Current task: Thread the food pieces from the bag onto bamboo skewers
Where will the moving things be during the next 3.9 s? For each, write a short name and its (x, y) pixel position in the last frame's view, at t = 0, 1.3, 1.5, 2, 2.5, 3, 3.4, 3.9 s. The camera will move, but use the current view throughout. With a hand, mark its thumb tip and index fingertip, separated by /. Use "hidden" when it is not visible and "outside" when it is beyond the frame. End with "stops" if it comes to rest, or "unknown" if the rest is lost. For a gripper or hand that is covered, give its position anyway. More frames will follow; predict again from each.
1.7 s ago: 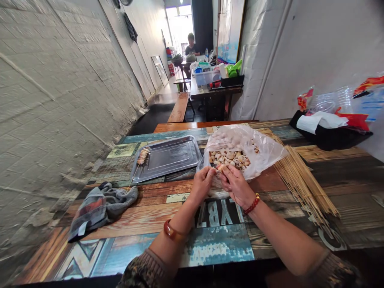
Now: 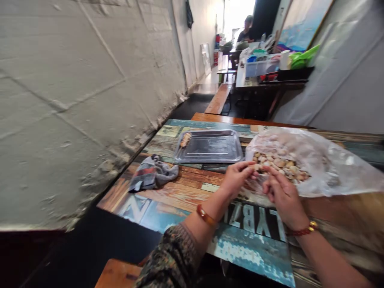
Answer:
bamboo skewer: (271, 181) (266, 181) (266, 180) (266, 180) (266, 179) (260, 180) stops
left hand: (256, 167)/(257, 164) (256, 163)/(256, 158) (256, 163)/(256, 157) (256, 164)/(256, 158) (257, 163)/(256, 156) (252, 158)/(259, 159) (253, 160)/(260, 166) (256, 161)/(259, 162)
right hand: (267, 178)/(261, 168) (265, 184)/(252, 170) (265, 184)/(252, 170) unknown

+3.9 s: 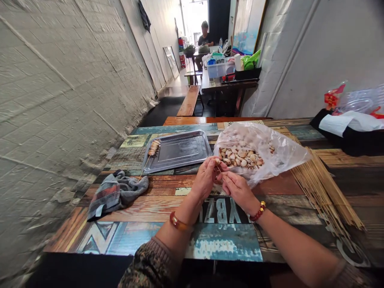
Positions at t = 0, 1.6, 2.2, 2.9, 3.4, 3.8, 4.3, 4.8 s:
bamboo skewer: (223, 175) (228, 175) (225, 176) (231, 172) (248, 166) (247, 166) (237, 166) (228, 173)
pale food piece: (217, 162) (223, 165) (219, 164) (226, 164) (243, 161) (242, 162) (233, 162) (224, 170)
pale food piece: hidden hidden hidden hidden hidden (223, 159) (220, 159) (215, 157)
left hand: (217, 160)/(221, 160) (223, 163)/(230, 169) (219, 161)/(222, 161) (218, 160)/(226, 160) (233, 163)/(236, 162) (227, 162)/(225, 163) (220, 160)/(219, 160) (218, 160)/(217, 155)
right hand: (222, 176)/(218, 182) (224, 172)/(222, 179) (220, 174)/(223, 188) (228, 168)/(224, 177) (245, 160)/(239, 167) (245, 160)/(238, 168) (234, 166)/(230, 174) (226, 175)/(223, 184)

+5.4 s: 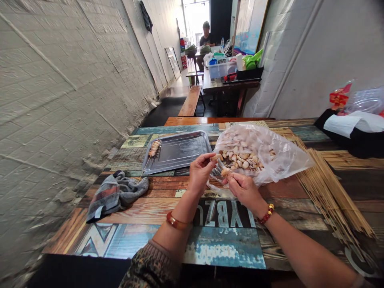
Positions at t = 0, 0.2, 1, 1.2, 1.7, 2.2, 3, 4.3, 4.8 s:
pale food piece: (215, 158) (215, 158) (216, 157) (218, 158) (216, 157) (217, 157) (218, 158) (219, 169) (221, 170)
left hand: (218, 160)/(216, 156) (218, 161)/(216, 156) (217, 160)/(212, 159) (220, 162)/(214, 162) (219, 160)/(212, 160) (218, 161)/(213, 161) (220, 162)/(213, 162) (219, 159)/(221, 161) (220, 161)/(222, 165)

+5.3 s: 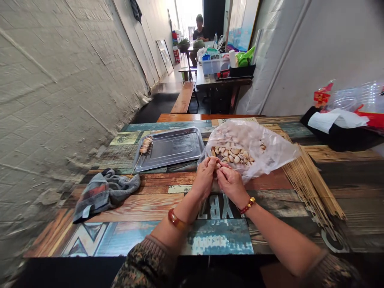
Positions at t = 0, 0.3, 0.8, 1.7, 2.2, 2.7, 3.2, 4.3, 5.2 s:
bamboo skewer: (221, 170) (228, 166) (229, 168) (242, 159) (245, 161) (247, 164) (246, 164) (233, 184) (239, 182)
pale food piece: hidden (225, 162) hidden hidden hidden hidden hidden hidden (228, 170)
pale food piece: (217, 163) (224, 159) hidden hidden hidden hidden hidden hidden (226, 167)
left hand: (217, 158)/(220, 162) (207, 153)/(214, 153) (224, 161)/(226, 159) unknown
right hand: (217, 171)/(219, 183) (224, 165)/(221, 173) (225, 164)/(220, 163) (237, 152)/(233, 156) (244, 156)/(238, 159) (246, 159)/(238, 161) (243, 155)/(234, 159) (223, 174)/(220, 172) (229, 168)/(223, 169)

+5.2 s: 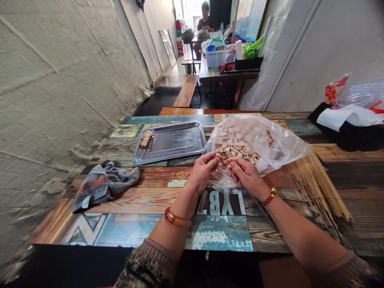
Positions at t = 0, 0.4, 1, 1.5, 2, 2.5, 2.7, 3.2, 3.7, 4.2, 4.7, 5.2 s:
right hand: (231, 164)/(225, 165) (232, 165)/(222, 161) (228, 168)/(223, 166) (230, 167)/(225, 165) (229, 167)/(223, 163) (228, 170)/(222, 164) (229, 169)/(222, 163) (228, 171)/(220, 164) (228, 172)/(221, 164) (228, 172)/(220, 165) (228, 171)/(222, 160) (228, 172)/(222, 156)

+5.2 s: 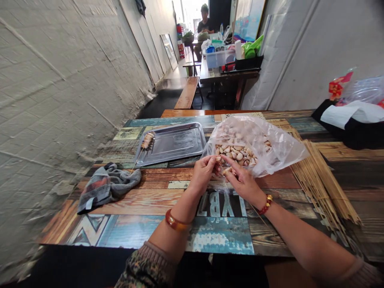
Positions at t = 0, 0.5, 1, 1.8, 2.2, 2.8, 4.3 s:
bamboo skewer: (236, 183) (235, 183) (234, 179) (228, 179) (227, 180) (227, 177) (223, 176)
pale food piece: (226, 172) (227, 171) (224, 172) (221, 172) (221, 174) (221, 171) (215, 166)
pale food piece: (224, 170) (225, 170) (223, 170) (219, 171) (220, 173) (219, 169) (214, 162)
left hand: (219, 157)/(223, 160) (220, 157)/(224, 162) (223, 159)/(226, 163) (209, 154)/(213, 159) (210, 155)/(214, 159) (215, 155)/(218, 161) (212, 152)/(213, 154)
right hand: (227, 172)/(221, 157) (227, 172)/(220, 158) (225, 170)/(221, 159) (221, 175)/(222, 184) (221, 178)/(222, 188) (221, 174)/(221, 183) (221, 177)/(220, 186)

